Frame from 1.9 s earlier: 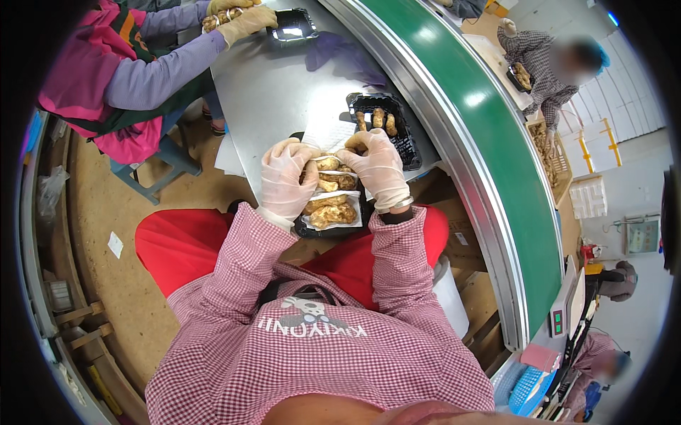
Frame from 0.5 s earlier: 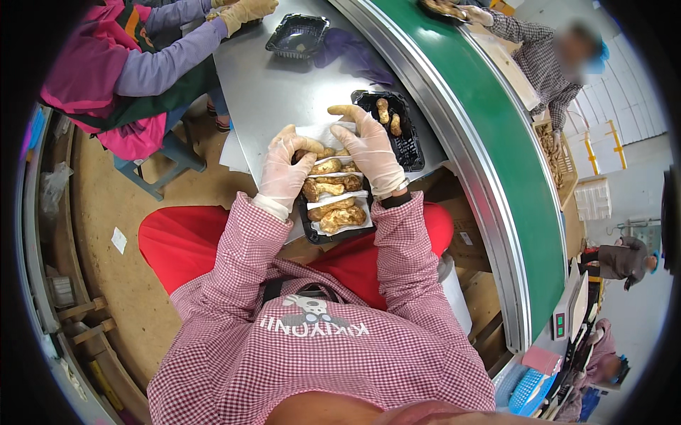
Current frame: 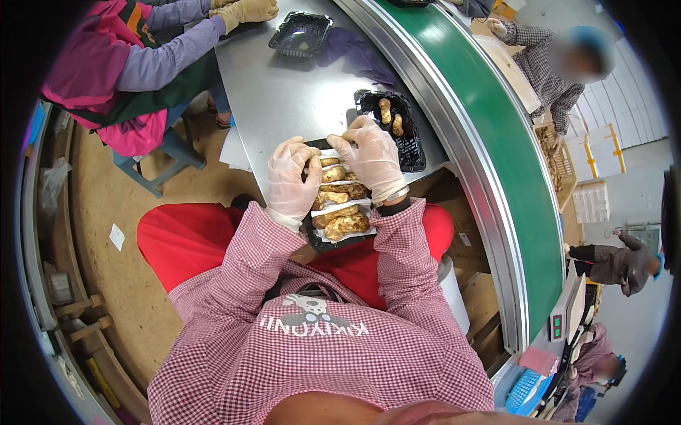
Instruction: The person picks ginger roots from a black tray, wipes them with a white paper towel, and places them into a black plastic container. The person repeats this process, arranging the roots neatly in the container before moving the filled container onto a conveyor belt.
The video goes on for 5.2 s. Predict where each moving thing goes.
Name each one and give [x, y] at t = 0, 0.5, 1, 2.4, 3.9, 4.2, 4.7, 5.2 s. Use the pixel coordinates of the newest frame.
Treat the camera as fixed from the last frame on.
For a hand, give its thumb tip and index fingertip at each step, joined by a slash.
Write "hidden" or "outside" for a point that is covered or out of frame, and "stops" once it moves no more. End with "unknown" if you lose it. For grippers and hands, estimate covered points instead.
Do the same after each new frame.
ginger root: [385, 109] [389, 111] [340, 156] hidden hidden hidden hidden hidden
ginger root: [398, 124] [398, 124] [398, 124] [315, 155] hidden hidden hidden hidden
pleated white paper liner: [339, 202] [344, 209] [344, 213] [339, 214] [345, 212] [336, 201] [345, 179] [345, 181]
left hand: [313, 160]/[315, 153] [319, 164]/[323, 159] [323, 168]/[324, 163] [309, 167]/[306, 152] [351, 204]/[333, 157] [284, 192]/[265, 156] [347, 231]/[354, 196] [345, 232]/[351, 197]
right hand: [331, 142]/[342, 142] [377, 110]/[386, 98] [345, 155]/[350, 148] [319, 160]/[318, 152] [360, 140]/[335, 112] [325, 205]/[346, 155] [356, 199]/[372, 199] [357, 200]/[371, 194]

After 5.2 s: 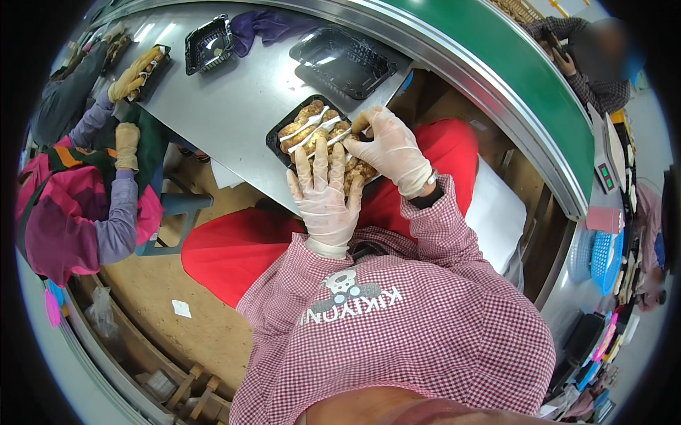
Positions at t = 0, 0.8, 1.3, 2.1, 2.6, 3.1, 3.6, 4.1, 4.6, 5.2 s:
black plastic container of arranged roots: [322, 145] [325, 147] [328, 148] outside hidden hidden hidden hidden hidden hidden
black plastic tray: [344, 63] [344, 63] [344, 63] [344, 63] [344, 63] [358, 55] [403, 199] [397, 200] [390, 201] [350, 80]
pleated white paper liner: [322, 135] [327, 142] [330, 141] outside hidden hidden hidden hidden hidden hidden
left hand: [354, 179]/[339, 145] [354, 179]/[349, 158] [347, 176]/[336, 148] [314, 183]/[292, 161] [321, 186]/[302, 162] [323, 183]/[307, 162] [318, 189]/[305, 167] [313, 194]/[302, 169] [317, 192]/[305, 167] [318, 179]/[302, 164]
right hand: [346, 144]/[356, 130] [366, 147]/[370, 137] [366, 154]/[362, 143] outside/[429, 2] outside [340, 92]/[336, 60] [441, 189]/[426, 192] [340, 189]/[336, 181] [434, 209]/[422, 201] [298, 201]/[284, 196]

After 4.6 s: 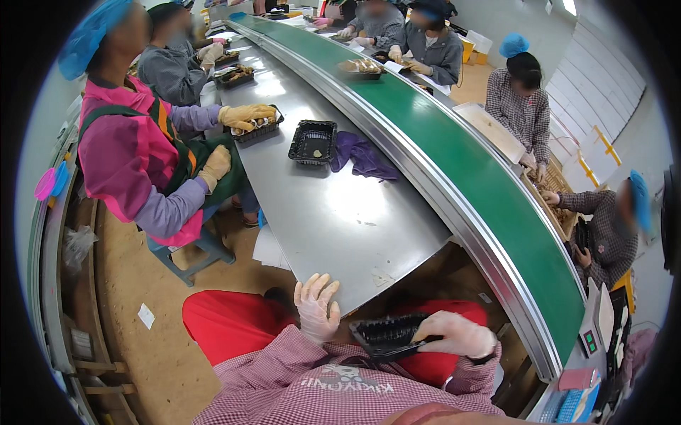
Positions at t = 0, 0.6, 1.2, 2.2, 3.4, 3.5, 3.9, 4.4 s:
black plastic tray: [389, 336] [400, 234] stops
white paper towel: [479, 377] [479, 377] [479, 377] [479, 377] [468, 371] [474, 374] [469, 371] [468, 367]
left hand: [335, 306]/[337, 283] [340, 297]/[335, 279] [327, 296]/[325, 291] [339, 275]/[347, 265] [337, 264]/[339, 258] [348, 270]/[351, 263] [347, 277]/[353, 271] [349, 276]/[356, 272]
right hand: [422, 351]/[416, 342] [322, 304]/[315, 295] [329, 283]/[326, 277] [321, 282]/[324, 272] [462, 362]/[459, 363] [467, 366]/[468, 365] [465, 364]/[471, 362] [470, 361]/[470, 363]

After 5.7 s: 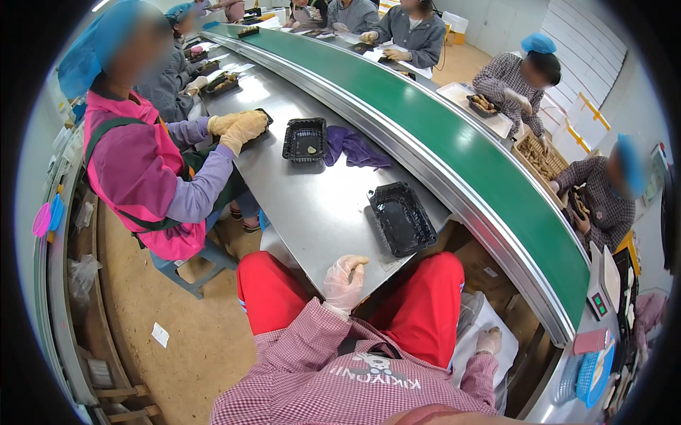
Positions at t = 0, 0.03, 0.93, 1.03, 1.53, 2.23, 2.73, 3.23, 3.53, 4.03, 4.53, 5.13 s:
white paper towel: [486, 342] [486, 342] [487, 340] [482, 338] [482, 343] [489, 343] [485, 340] [486, 337] [489, 338] [492, 343] [498, 357] [343, 288]
left hand: [361, 267]/[366, 263] [361, 267]/[366, 263] [367, 268]/[370, 264] [370, 267]/[372, 264] [362, 265]/[366, 262] [365, 268]/[370, 264] [362, 271]/[367, 266] [358, 273]/[364, 268] [358, 274]/[363, 268] [360, 273]/[364, 267] [354, 267]/[360, 263] [342, 314]/[290, 245]
right hand: [484, 332]/[490, 332] [484, 331]/[489, 332] [491, 337]/[490, 337] [494, 337]/[493, 334] [511, 331]/[508, 329] [516, 323]/[514, 323] [484, 328]/[486, 329] [480, 333]/[484, 330] [480, 333]/[484, 331] [481, 333]/[485, 332] [557, 347]/[560, 342] [350, 171]/[316, 171]

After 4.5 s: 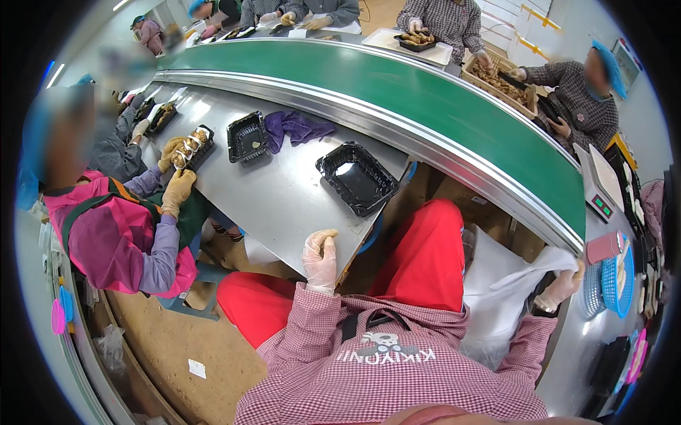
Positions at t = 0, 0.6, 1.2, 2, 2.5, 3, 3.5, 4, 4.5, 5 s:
white paper towel: [509, 287] [264, 213] [264, 246] [295, 272] [294, 272] [303, 290] [330, 266] [351, 249] [335, 273] [348, 261]
left hand: [331, 240]/[334, 234] [324, 290]/[256, 242] [278, 281]/[252, 274] [273, 270]/[277, 261] [267, 276]/[250, 268] [280, 275]/[279, 267] [300, 254]/[296, 251] [348, 263]/[348, 256] [353, 282]/[311, 231] [374, 275]/[364, 252]
right hand: [568, 263]/[571, 256] [262, 159]/[232, 171] [261, 203]/[247, 212] [299, 257]/[294, 250] [303, 261]/[295, 251] [319, 274]/[315, 267] [338, 232]/[335, 214] [351, 242]/[350, 221] [322, 252]/[321, 251] [347, 210]/[338, 229]

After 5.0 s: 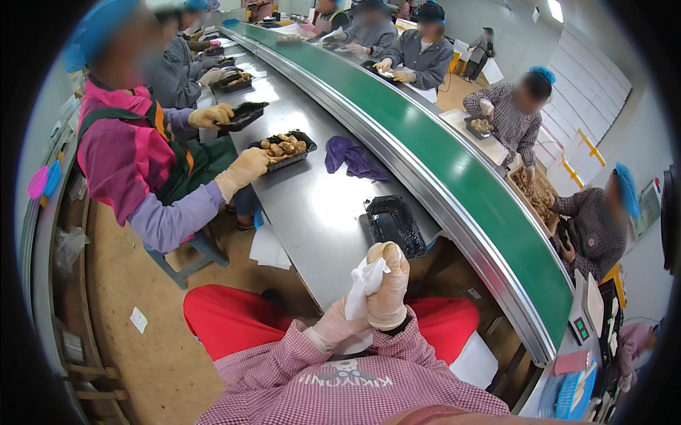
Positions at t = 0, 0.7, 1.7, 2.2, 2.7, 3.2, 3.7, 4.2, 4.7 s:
black plastic tray: [395, 225] [395, 225] [381, 224] [366, 235] [339, 246] [323, 247] [314, 247] [326, 243] [317, 253]
white paper towel: [362, 295] [351, 293] [392, 214] [372, 237] [346, 239] [329, 238] [319, 244] [328, 237] [322, 250]
left hand: [374, 318]/[372, 295] [298, 291]/[288, 278] [382, 230]/[388, 210] [356, 249]/[363, 231] [348, 237]/[335, 224] [334, 239]/[319, 222] [327, 245]/[316, 246] [339, 246]/[330, 223] [333, 260]/[317, 238]
right hand: [393, 250]/[372, 264] [423, 260]/[410, 255] [379, 241]/[397, 236] [380, 223]/[395, 219] [356, 226]/[357, 219] [342, 229]/[346, 220] [332, 237]/[337, 229] [346, 234]/[354, 218] [293, 181]/[299, 164]

